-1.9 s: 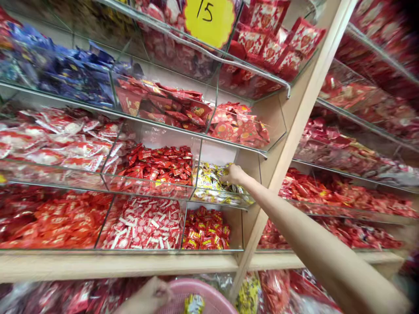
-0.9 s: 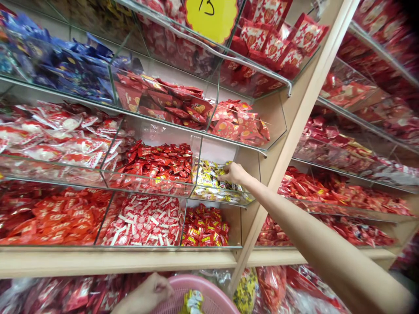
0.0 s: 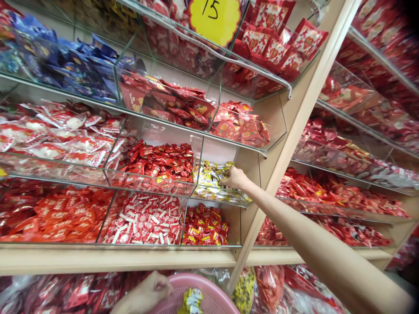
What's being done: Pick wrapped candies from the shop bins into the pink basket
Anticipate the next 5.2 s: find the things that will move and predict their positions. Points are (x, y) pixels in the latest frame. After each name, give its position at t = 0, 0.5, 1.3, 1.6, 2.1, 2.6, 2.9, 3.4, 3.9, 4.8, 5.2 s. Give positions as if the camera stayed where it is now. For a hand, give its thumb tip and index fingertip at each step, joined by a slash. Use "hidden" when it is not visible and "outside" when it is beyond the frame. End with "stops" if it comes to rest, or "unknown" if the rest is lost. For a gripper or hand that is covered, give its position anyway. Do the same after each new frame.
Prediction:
pink plastic basket: (194, 298) (195, 299) (193, 300) (192, 299) (190, 302) (191, 303) (192, 302) (191, 301) (185, 311) outside outside
yellow and white wrapped candy: hidden hidden hidden hidden hidden hidden hidden (228, 164) (239, 176) hidden hidden
right hand: (219, 184)/(227, 179) (220, 184)/(227, 177) (224, 179)/(229, 169) (220, 177)/(223, 166) (218, 177)/(221, 167) (220, 176)/(223, 166) (219, 179)/(222, 168) (223, 171)/(227, 161) (239, 183)/(231, 170) unknown

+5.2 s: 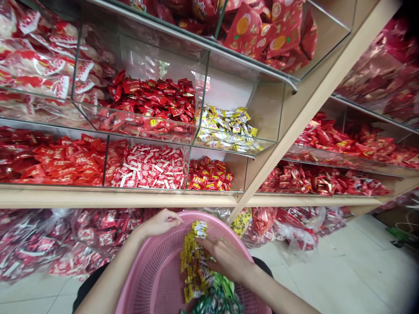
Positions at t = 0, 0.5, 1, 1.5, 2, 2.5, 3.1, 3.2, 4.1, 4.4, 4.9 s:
right hand: (212, 263)/(195, 240) (203, 263)/(194, 236) (219, 248)/(217, 247) (221, 259)/(213, 253) (216, 262)/(215, 255) (212, 238)/(213, 228) (214, 264)/(209, 257) (212, 274)/(205, 266) (217, 250)/(213, 247) (215, 251)/(215, 250) (215, 251)/(216, 253)

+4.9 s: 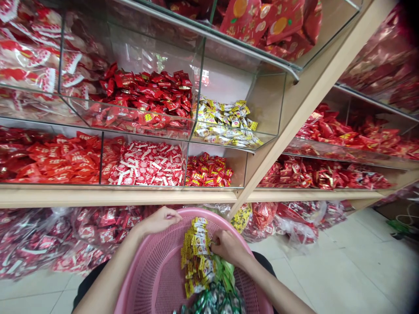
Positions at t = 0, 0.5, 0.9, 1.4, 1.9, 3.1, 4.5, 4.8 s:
right hand: (215, 246)/(216, 248) (217, 247)/(218, 248) (219, 245)/(219, 244) (211, 301)/(209, 295) (220, 248)/(219, 253) (222, 250)/(218, 250) (223, 268)/(218, 260) (222, 270)/(214, 262)

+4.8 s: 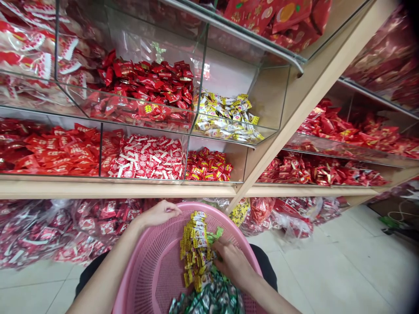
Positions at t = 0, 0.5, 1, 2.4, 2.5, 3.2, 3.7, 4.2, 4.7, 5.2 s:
left hand: (181, 215)/(183, 216) (182, 214)/(183, 216) (181, 214)/(183, 216) (178, 221)/(178, 220) (180, 227)/(181, 219) (190, 251)/(190, 217) (193, 251)/(190, 217) (194, 253)/(190, 217) (196, 257)/(192, 216) (198, 259)/(192, 215)
right hand: (220, 261)/(213, 253) (215, 260)/(208, 254) (221, 252)/(213, 246) (216, 255)/(210, 250) (216, 255)/(210, 249) (215, 255)/(211, 250) (220, 254)/(210, 246) (221, 252)/(211, 244) (221, 253)/(212, 245) (218, 253)/(209, 242)

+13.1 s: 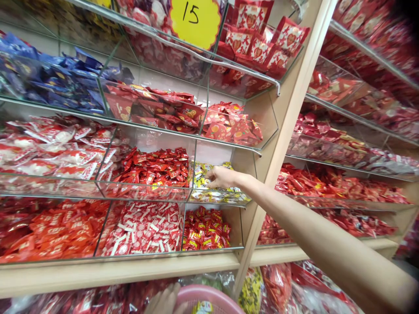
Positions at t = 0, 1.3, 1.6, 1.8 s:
yellow and white wrapped candy: (207, 180) (249, 253) outside outside
right hand: (208, 187)/(215, 184) (250, 266)/(248, 258) outside outside

